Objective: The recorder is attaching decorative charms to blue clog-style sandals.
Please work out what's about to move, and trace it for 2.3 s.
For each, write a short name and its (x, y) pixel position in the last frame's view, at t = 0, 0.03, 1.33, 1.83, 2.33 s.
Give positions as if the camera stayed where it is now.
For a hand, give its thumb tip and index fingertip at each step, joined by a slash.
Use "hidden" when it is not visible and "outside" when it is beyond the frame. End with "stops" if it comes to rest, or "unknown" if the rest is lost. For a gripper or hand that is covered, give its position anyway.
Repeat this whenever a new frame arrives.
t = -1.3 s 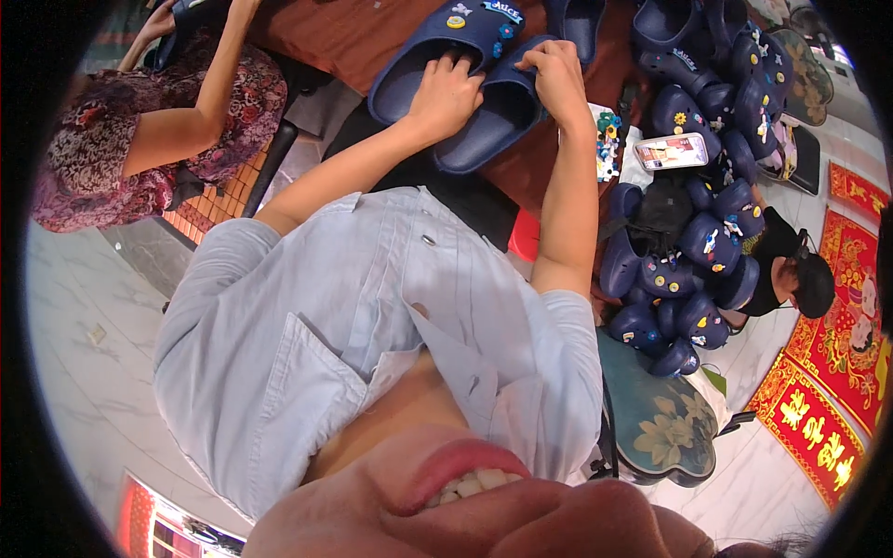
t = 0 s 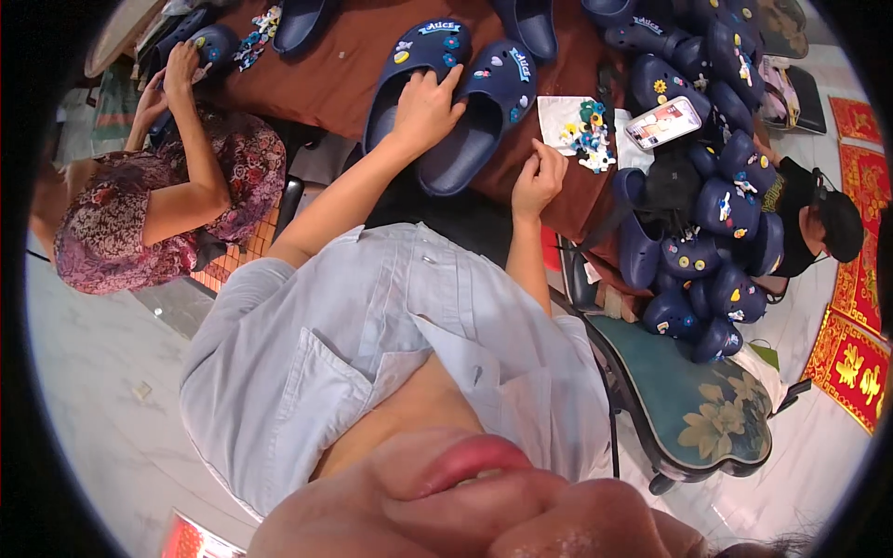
left hand: (462, 102)/(461, 66) (463, 102)/(462, 66) (435, 144)/(449, 99) (447, 135)/(462, 110) (448, 117)/(461, 99)

